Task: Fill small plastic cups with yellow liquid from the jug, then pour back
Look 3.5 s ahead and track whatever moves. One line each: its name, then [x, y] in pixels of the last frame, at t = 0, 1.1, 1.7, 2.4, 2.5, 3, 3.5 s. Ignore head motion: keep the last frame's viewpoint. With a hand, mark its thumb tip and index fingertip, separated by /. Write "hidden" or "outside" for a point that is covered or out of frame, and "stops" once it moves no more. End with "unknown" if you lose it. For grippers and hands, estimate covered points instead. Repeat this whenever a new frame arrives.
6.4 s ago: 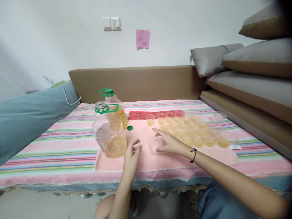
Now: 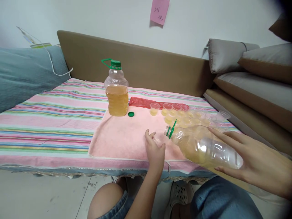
left hand: [162, 144]/[149, 130] [160, 145]/[150, 129] [175, 154]/[175, 153] [190, 163]/[186, 156] [190, 163]/[186, 156] [192, 167]/[186, 156] [193, 168]/[187, 156]

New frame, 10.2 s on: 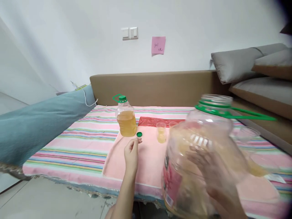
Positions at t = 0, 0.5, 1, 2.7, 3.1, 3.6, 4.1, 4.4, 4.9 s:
large clear uncapped jug with green handle: hidden [134, 133] [128, 138] [128, 134] stops
small clear plastic cup: hidden hidden hidden [246, 127] [257, 122] [200, 141] [165, 161] [163, 161] [161, 161]
left hand: [137, 139]/[140, 142] [109, 146]/[114, 141] [112, 142]/[112, 140] [172, 146]/[173, 143] [171, 143]/[171, 142] [160, 142]/[159, 150] [137, 149]/[138, 160] [130, 150]/[133, 161] [109, 148]/[115, 149]

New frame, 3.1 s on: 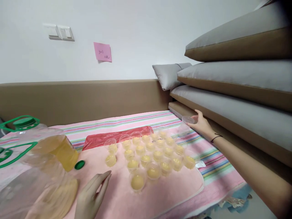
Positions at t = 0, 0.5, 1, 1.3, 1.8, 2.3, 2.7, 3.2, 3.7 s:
large clear uncapped jug with green handle: [36, 192] [36, 192] [36, 192] [36, 192] [36, 192] [33, 198] [7, 215] outside outside
small clear plastic cup: [185, 125] [121, 182] [97, 217] [95, 218] outside stops
left hand: [108, 181]/[110, 176] [83, 193]/[85, 204] outside outside outside outside outside outside outside
right hand: [186, 123]/[195, 110] [131, 178]/[134, 135] outside/[109, 176] outside/[108, 177] outside/[84, 174] outside/[42, 173] outside/[26, 177] outside/[81, 184] outside/[158, 201]

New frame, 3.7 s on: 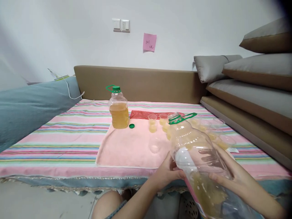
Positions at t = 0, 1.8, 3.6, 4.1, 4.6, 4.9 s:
large clear uncapped jug with green handle: [201, 169] [208, 172] [198, 164] [197, 163] [197, 159] [199, 158]
left hand: [188, 176]/[185, 148] [195, 173]/[195, 159] [186, 168]/[189, 155] [186, 167]/[188, 154] [186, 165]/[187, 155] [158, 150]/[160, 154]

